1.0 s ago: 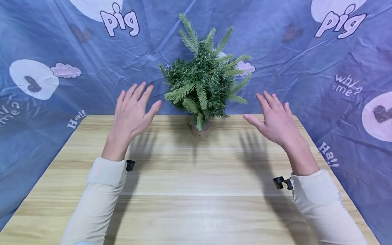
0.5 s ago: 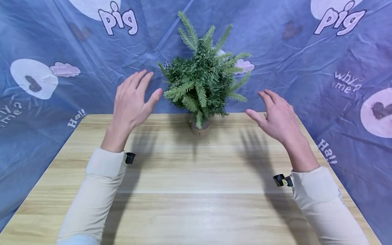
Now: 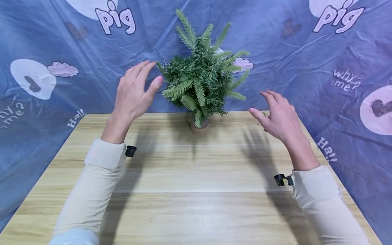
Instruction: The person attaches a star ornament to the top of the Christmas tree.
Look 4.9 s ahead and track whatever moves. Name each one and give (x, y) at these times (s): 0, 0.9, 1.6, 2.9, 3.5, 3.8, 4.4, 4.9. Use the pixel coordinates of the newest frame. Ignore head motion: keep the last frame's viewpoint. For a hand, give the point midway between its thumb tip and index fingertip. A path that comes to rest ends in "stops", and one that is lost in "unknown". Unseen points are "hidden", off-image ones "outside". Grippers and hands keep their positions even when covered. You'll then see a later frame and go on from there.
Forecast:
left hand: (161, 68) (170, 58) (180, 54) (196, 52) (199, 60) (200, 62) unknown
right hand: (261, 100) (275, 110) (281, 113) (284, 121) (284, 122) (284, 123) (287, 125) (285, 129)

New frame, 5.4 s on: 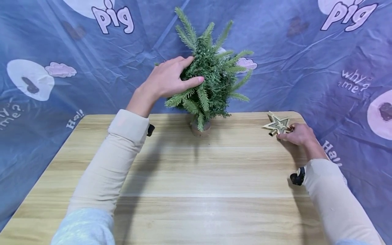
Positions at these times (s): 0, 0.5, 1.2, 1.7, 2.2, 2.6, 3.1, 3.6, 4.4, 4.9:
gold star tree topper: (278, 125) (281, 120) (281, 114) (280, 112) (279, 110) (277, 107) (275, 104) (271, 96) (269, 77) (270, 65)
right hand: (290, 133) (291, 129) (293, 120) (291, 118) (292, 116) (291, 113) (288, 110) (283, 102) (279, 85) (282, 72)

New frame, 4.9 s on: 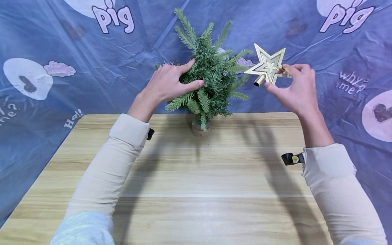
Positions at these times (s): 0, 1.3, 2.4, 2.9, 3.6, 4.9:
gold star tree topper: (268, 66) (263, 43) (252, 32) (252, 25) (239, 20) (225, 17)
right hand: (280, 73) (275, 50) (261, 41) (257, 37) (246, 29) (233, 27)

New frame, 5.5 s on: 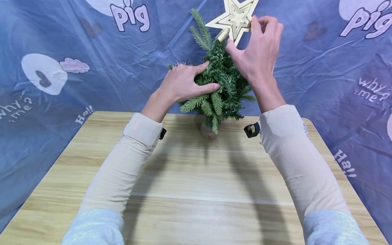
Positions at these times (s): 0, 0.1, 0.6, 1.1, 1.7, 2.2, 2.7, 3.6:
gold star tree topper: (237, 18) (237, 19) (238, 21) (236, 27) (231, 24) (223, 22) (217, 23) (219, 22)
right hand: (244, 29) (243, 30) (243, 34) (243, 40) (243, 36) (241, 23) (235, 22) (237, 23)

